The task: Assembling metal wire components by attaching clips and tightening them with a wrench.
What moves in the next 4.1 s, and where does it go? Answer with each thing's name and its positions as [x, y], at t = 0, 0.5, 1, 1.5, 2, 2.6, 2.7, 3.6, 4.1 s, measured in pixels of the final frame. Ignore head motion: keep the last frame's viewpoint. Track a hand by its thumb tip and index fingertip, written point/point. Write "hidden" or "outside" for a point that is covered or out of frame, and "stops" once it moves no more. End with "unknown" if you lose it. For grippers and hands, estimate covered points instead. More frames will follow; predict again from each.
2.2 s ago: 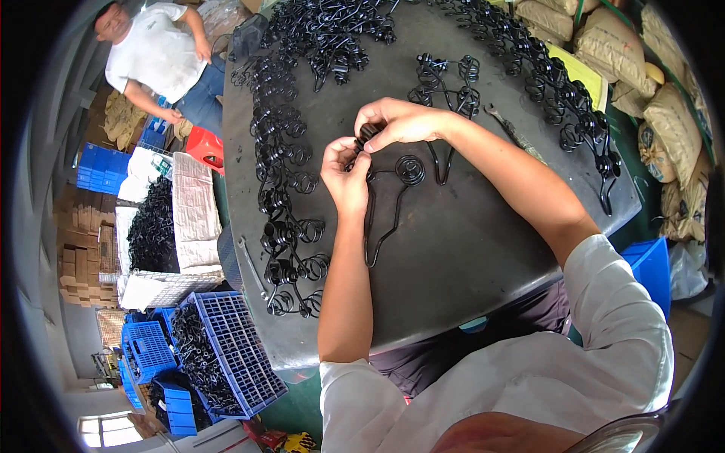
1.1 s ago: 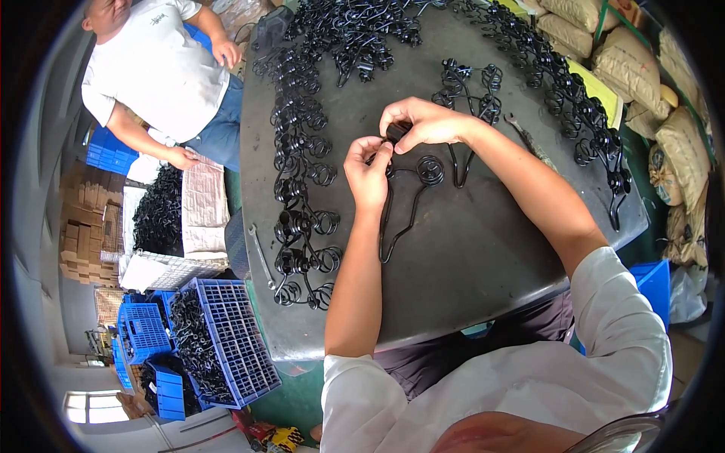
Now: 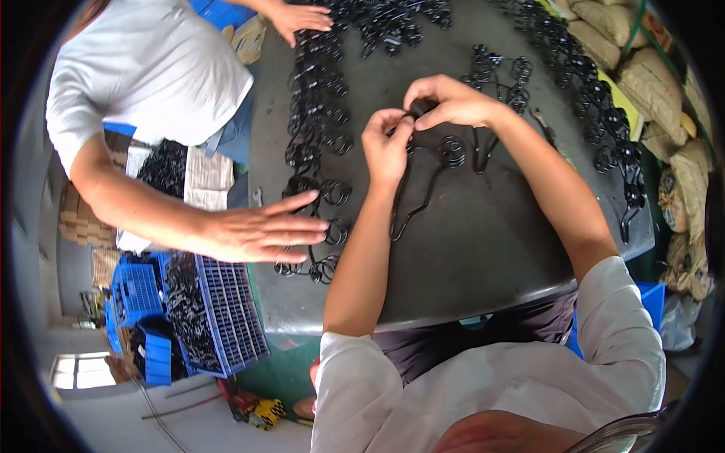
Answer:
black wire frame with two coil springs: [418, 180] [418, 180] [418, 180] [418, 180] [413, 184] [411, 203] [411, 203] [410, 200] [397, 213]
black metal clamp with bolt: [418, 111] [412, 110] [412, 109] [404, 113] [408, 102] [411, 92] [414, 89] [422, 73] [432, 63]
left hand: [408, 118]/[404, 116] [400, 121]/[398, 111] [402, 121]/[396, 116] [393, 126]/[390, 121] [366, 125]/[380, 133] [371, 152]/[359, 163] [367, 155]/[357, 155] [451, 267]/[459, 222] [372, 157]/[382, 151]
right hand: [419, 128]/[409, 115] [413, 125]/[403, 111] [415, 127]/[401, 110] [412, 131]/[397, 116] [413, 118]/[397, 103] [418, 108]/[401, 92] [420, 106]/[404, 90] [427, 91]/[411, 71] [433, 82]/[420, 59]

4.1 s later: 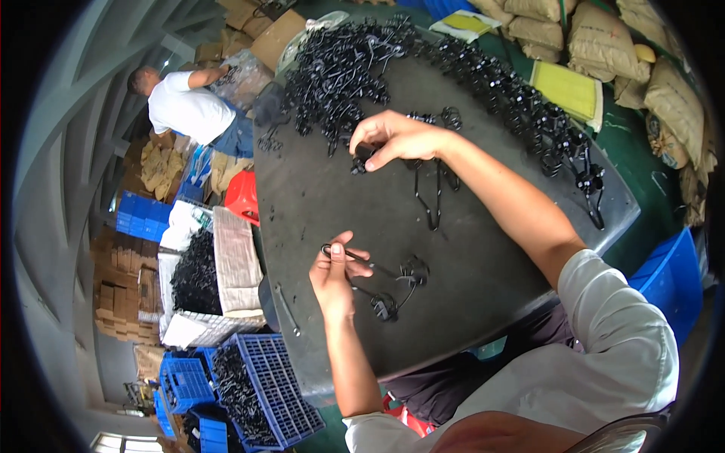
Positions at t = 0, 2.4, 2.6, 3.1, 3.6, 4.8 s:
black metal clamp with bolt: [362, 156] [327, 237] [322, 229] [329, 232] [338, 239] [339, 243]
left hand: [341, 245]/[351, 236] [344, 238]/[331, 237] [362, 238]/[328, 229] [307, 249]/[320, 232] [320, 240]/[329, 244] [320, 241]/[330, 246]
right hand: [368, 172]/[352, 157] [330, 232]/[342, 226] [327, 237]/[328, 228] [339, 236]/[323, 222] [331, 229]/[361, 233] [336, 225]/[339, 227]

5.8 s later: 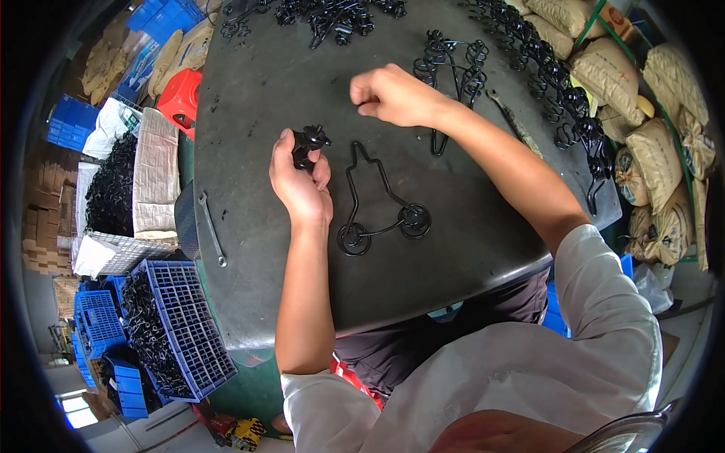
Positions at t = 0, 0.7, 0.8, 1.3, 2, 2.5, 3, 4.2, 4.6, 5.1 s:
black metal clamp with bolt: [307, 146] [309, 147] [309, 147] [319, 147] [307, 142] [305, 139] [302, 140] [330, 148] [328, 150] [320, 134]
small black clamp side plate: hidden [349, 106] [375, 112] [390, 144] stops
left hand: [283, 132]/[301, 142] [291, 128]/[305, 141] [289, 129]/[303, 142] [297, 126]/[313, 140] [274, 127]/[306, 131] [271, 126]/[304, 131] [268, 127]/[310, 132] [298, 124]/[331, 133] [293, 125]/[336, 139] [292, 131]/[312, 136]
right hand: [362, 111]/[360, 104] [351, 130]/[338, 111] [377, 134]/[366, 115] [338, 139]/[338, 128] [328, 122]/[322, 121] [332, 133]/[318, 125] [320, 135]/[311, 124] [334, 150]/[329, 138] [332, 161]/[333, 147] [332, 142]/[313, 123]

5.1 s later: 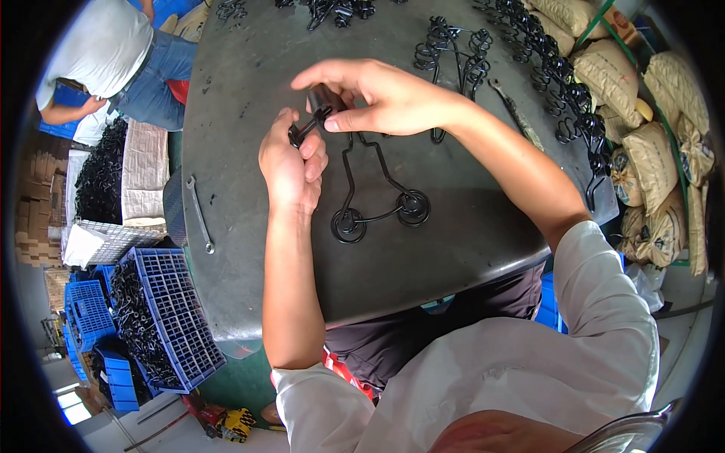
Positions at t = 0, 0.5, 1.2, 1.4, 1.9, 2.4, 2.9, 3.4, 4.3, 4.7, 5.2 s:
black metal clamp with bolt: [315, 114] [299, 115] [300, 117] [301, 119] [311, 119] [329, 96] [335, 100] [353, 137] [359, 149] [361, 153] [362, 146]
left hand: [286, 112]/[306, 117] [272, 111]/[296, 112] [267, 109]/[299, 107] [264, 110]/[299, 103] [258, 110]/[316, 111] [277, 98]/[316, 100] [306, 119]/[309, 110] [325, 151]/[326, 151] [336, 164]/[339, 159] [343, 171]/[341, 164] [344, 168]/[339, 161]
right hand: [328, 123]/[308, 103] [315, 128]/[309, 99] [316, 133]/[307, 105] [314, 138]/[305, 110] [316, 143]/[289, 106] [320, 127]/[307, 100] [330, 127]/[316, 99] [350, 159]/[338, 132] [352, 169]/[343, 146] [362, 172]/[345, 150] [355, 156]/[351, 135]

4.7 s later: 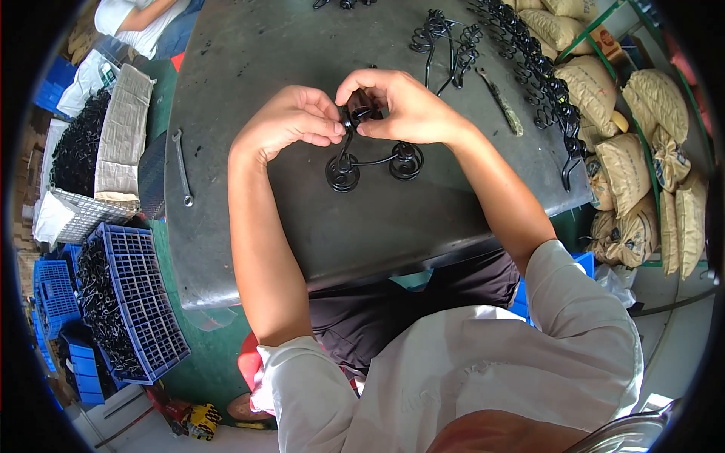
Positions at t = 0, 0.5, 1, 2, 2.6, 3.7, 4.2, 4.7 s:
left hand: [339, 126]/[336, 121] [340, 124]/[335, 118] [345, 124]/[335, 116] [348, 117]/[339, 96] [346, 117]/[342, 100] [343, 124]/[350, 108] [344, 126]/[350, 109] [339, 121]/[346, 104]
right hand: [357, 129]/[344, 106] [351, 114]/[349, 96] [352, 106]/[352, 93] [374, 86]/[361, 88] [400, 79]/[386, 68] [390, 97]/[376, 81] [380, 109]/[375, 94] [387, 88]/[393, 78]

